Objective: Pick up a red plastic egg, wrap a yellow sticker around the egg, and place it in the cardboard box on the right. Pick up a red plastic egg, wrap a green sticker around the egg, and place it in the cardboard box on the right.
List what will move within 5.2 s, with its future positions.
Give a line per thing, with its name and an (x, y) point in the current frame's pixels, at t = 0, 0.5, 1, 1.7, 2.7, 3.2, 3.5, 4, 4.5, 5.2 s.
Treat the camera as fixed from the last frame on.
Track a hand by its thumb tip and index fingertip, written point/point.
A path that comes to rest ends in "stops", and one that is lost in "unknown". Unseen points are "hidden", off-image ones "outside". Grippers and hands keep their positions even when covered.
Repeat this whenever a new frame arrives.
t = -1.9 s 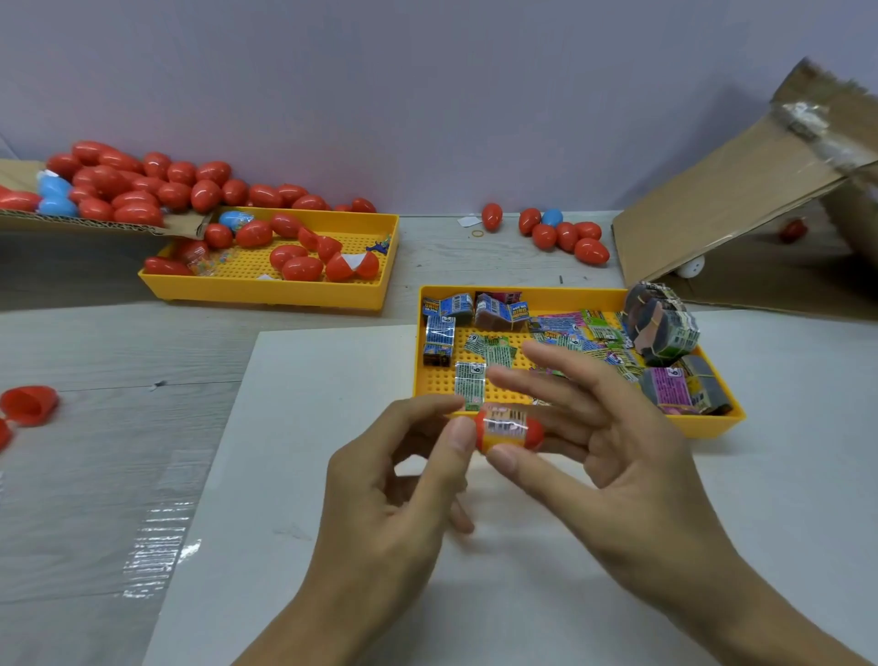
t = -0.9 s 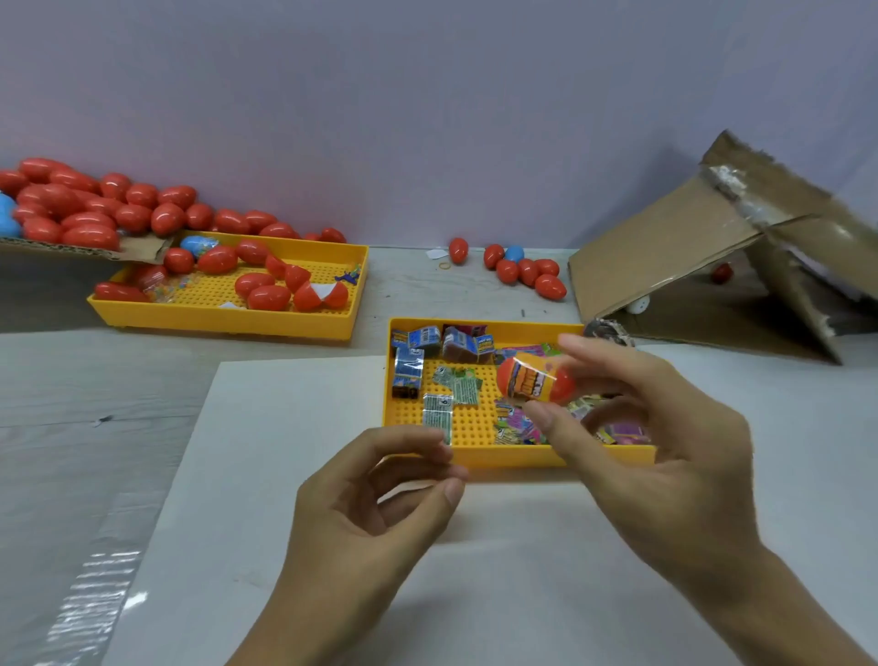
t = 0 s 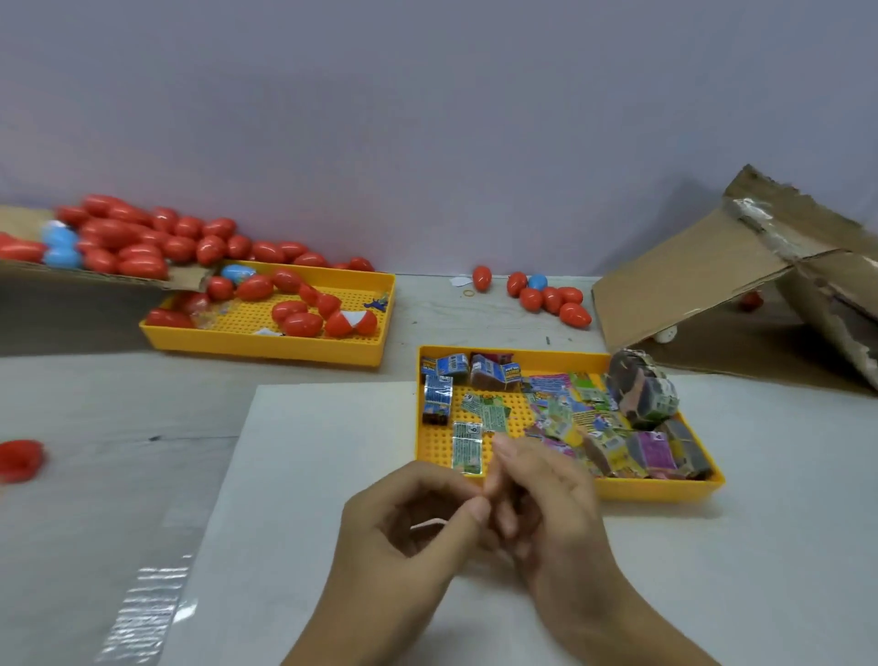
red plastic egg: (255, 288) hidden hidden (493, 526) (479, 505) (463, 481) (458, 491) (460, 491) (473, 488) (474, 489)
left hand: (488, 510)/(484, 503) (312, 313)/(318, 312) (259, 266)/(261, 249) (491, 470)/(466, 504) (455, 484)/(453, 482) (445, 496)/(454, 453) (453, 483)/(453, 465) (468, 510)/(458, 462) (492, 514)/(468, 465) (507, 518)/(482, 469)
right hand: (501, 449)/(496, 503) (461, 475)/(462, 524) (440, 472)/(449, 526) (498, 457)/(490, 545) (493, 466)/(481, 517) (473, 507)/(472, 457) (471, 514)/(469, 486) (485, 498)/(477, 466) (570, 299)/(556, 295) (477, 384)/(496, 375)

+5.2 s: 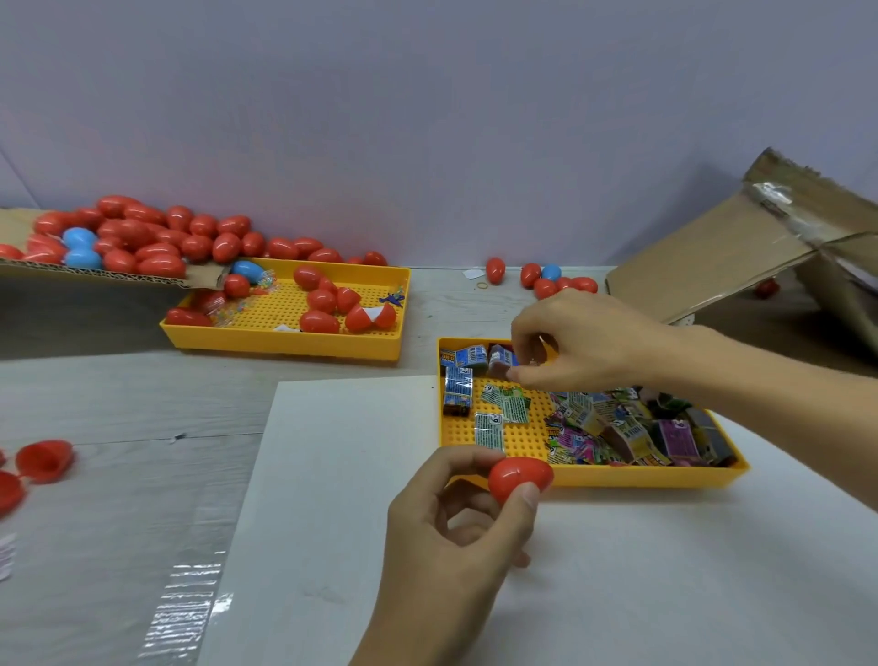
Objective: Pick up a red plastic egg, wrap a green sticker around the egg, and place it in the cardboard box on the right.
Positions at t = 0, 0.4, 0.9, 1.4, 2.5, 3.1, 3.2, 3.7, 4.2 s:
red plastic egg: (520, 478) (488, 506) (464, 522) (455, 522) (463, 544) (462, 531) (459, 527) (460, 529) (476, 539)
green sticker: (513, 408) (520, 396) (532, 489) (532, 484) (521, 494) (538, 497) (534, 494) (547, 494) (547, 504)
left hand: (549, 506)/(519, 458) (524, 517)/(478, 500) (523, 489)/(529, 514) (526, 496)/(515, 501) (519, 494)/(530, 534) (543, 511)/(524, 521) (530, 503)/(524, 512) (534, 500)/(537, 502) (568, 531)/(541, 493)
right hand: (504, 375)/(523, 366) (512, 379)/(507, 393) (543, 465)/(487, 463) (564, 466)/(559, 410) (535, 530)/(526, 508) (552, 527)/(535, 505) (542, 526)/(532, 492) (542, 501)/(559, 513) (546, 499)/(550, 489)

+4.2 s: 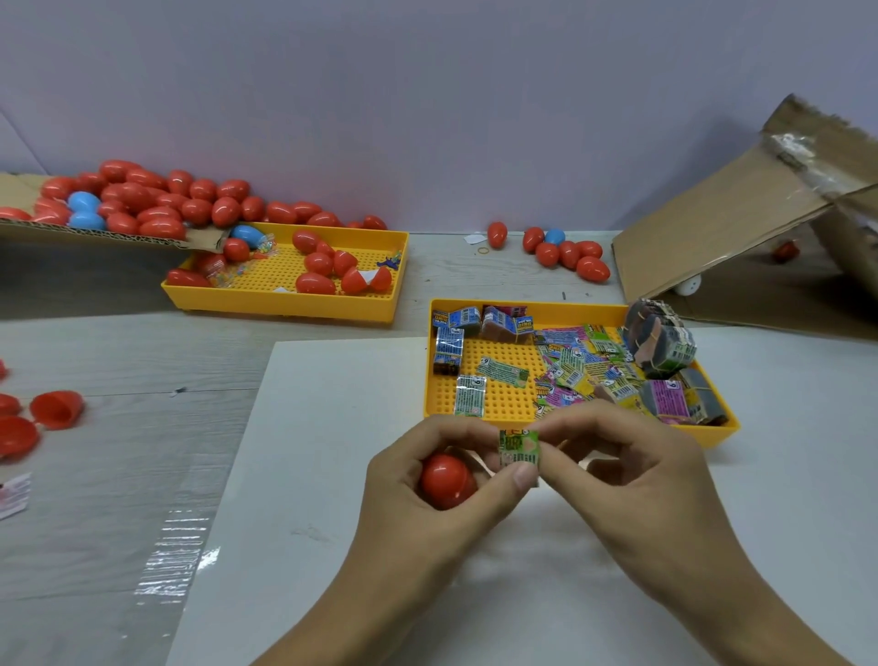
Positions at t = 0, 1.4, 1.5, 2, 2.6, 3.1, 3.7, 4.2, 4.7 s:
red plastic egg: (446, 481) (488, 451) (487, 450) (490, 450) (485, 448) (485, 450) (501, 452) (531, 468) (539, 474)
green sticker: (519, 450) (529, 457) (528, 455) (534, 467) (528, 470) (528, 467) (539, 466) (556, 478) (558, 480)
left hand: (536, 475)/(513, 440) (500, 457)/(509, 421) (499, 453)/(508, 420) (502, 464)/(507, 426) (503, 461)/(502, 415) (504, 464)/(500, 397) (514, 464)/(500, 396) (532, 482)/(523, 419) (533, 486)/(530, 419)
right hand: (521, 449)/(522, 436) (540, 444)/(523, 424) (531, 445)/(520, 426) (539, 445)/(513, 427) (539, 453)/(508, 433) (529, 458)/(527, 450) (563, 446)/(501, 450) (540, 443)/(496, 458) (547, 443)/(504, 459)

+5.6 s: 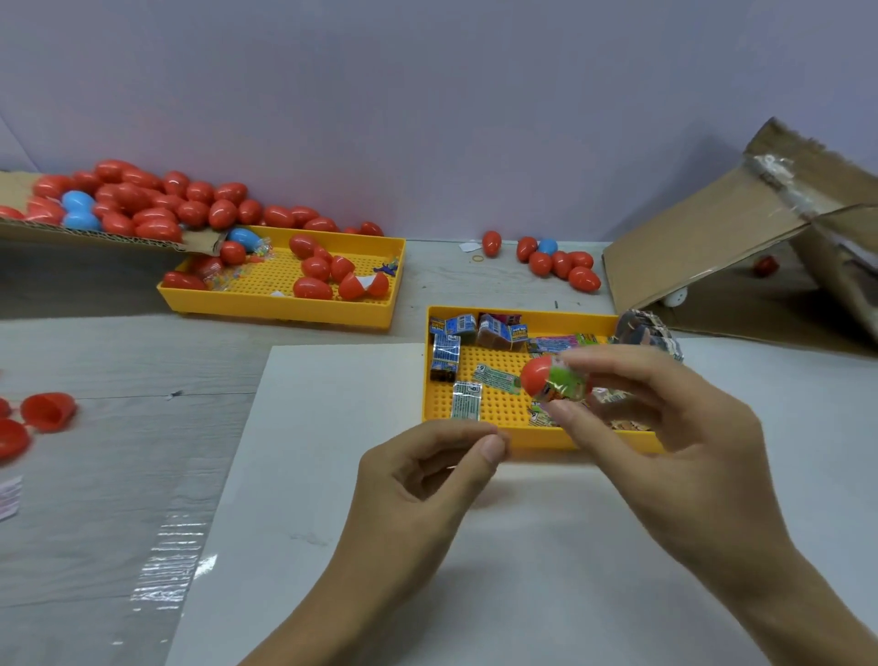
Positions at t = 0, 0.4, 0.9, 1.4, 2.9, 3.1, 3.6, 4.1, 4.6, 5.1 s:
red plastic egg: (551, 378) (874, 78) hidden hidden hidden hidden hidden hidden hidden hidden
green sticker: (562, 379) (865, 79) hidden hidden hidden hidden hidden hidden hidden hidden
red plastic egg: (313, 288) (313, 288) (313, 288) (313, 288) (479, 450) (480, 445) (478, 433) (478, 439) (441, 412) (439, 415)
left hand: (496, 448)/(503, 428) (500, 450)/(501, 449) (497, 436)/(495, 452) (399, 290)/(401, 298) (513, 473)/(482, 423) (459, 400)/(465, 439) (452, 431)/(469, 424) (455, 427)/(471, 426) (418, 412)/(432, 402) (422, 410)/(432, 404)
right hand: (546, 406)/(558, 369) (847, 101)/(869, 68) (508, 392)/(490, 424) (483, 411)/(461, 438) (495, 426)/(508, 492) (503, 425)/(492, 484) (497, 452)/(482, 440) (489, 462)/(480, 415) (483, 426)/(502, 373) (475, 441)/(474, 432)

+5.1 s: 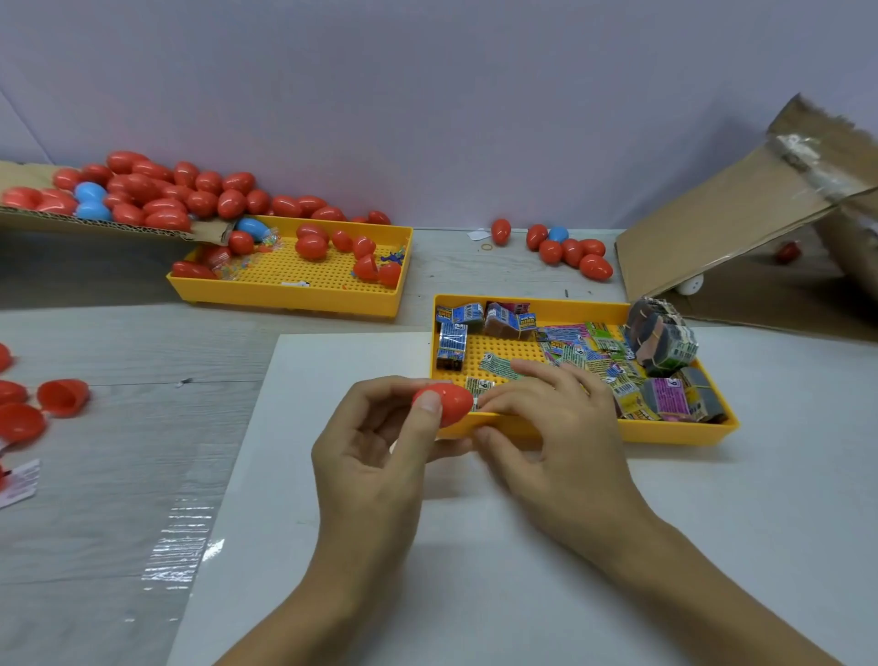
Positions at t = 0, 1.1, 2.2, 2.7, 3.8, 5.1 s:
red plastic egg: (443, 404) (449, 445) (421, 462) (421, 464) (420, 447) (454, 479)
green sticker: (480, 391) hidden (461, 451) (454, 430) (506, 424) (491, 462)
blue sticker: hidden (502, 419) hidden (480, 510) stops
pink sticker: hidden hidden hidden (541, 481) (488, 488) (488, 488)
left hand: (426, 397)/(436, 391) (466, 433)/(481, 447) (519, 469)/(467, 487) (448, 377)/(436, 453) (489, 439)/(480, 419) (476, 454)/(488, 471)
right hand: (481, 430)/(480, 421) (537, 418)/(535, 361) (486, 483)/(463, 444) (510, 457)/(520, 436) (502, 445)/(515, 446) (485, 503)/(487, 459)

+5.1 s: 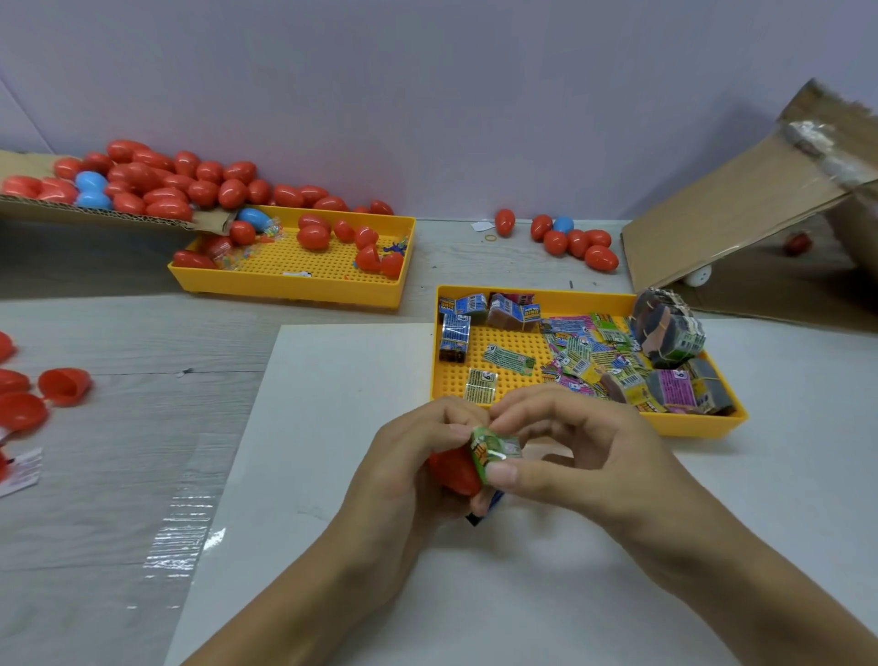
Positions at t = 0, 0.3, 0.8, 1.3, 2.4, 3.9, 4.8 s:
red plastic egg: (456, 468) (455, 485) (443, 427) (464, 414) (470, 419) (502, 432) (513, 435)
green sticker: (494, 452) (487, 480) (514, 417) (513, 421) (508, 414) (531, 436) (535, 444)
left hand: (478, 444)/(491, 461) (477, 443)/(485, 473) (461, 432)/(463, 393) (505, 428)/(485, 377) (501, 442)/(490, 396) (506, 442)/(496, 379) (519, 458)/(512, 382)
right hand: (487, 493)/(490, 449) (492, 479)/(504, 502) (528, 425)/(507, 424) (504, 448)/(502, 443) (521, 431)/(497, 431) (523, 417)/(495, 418) (534, 427)/(504, 428)

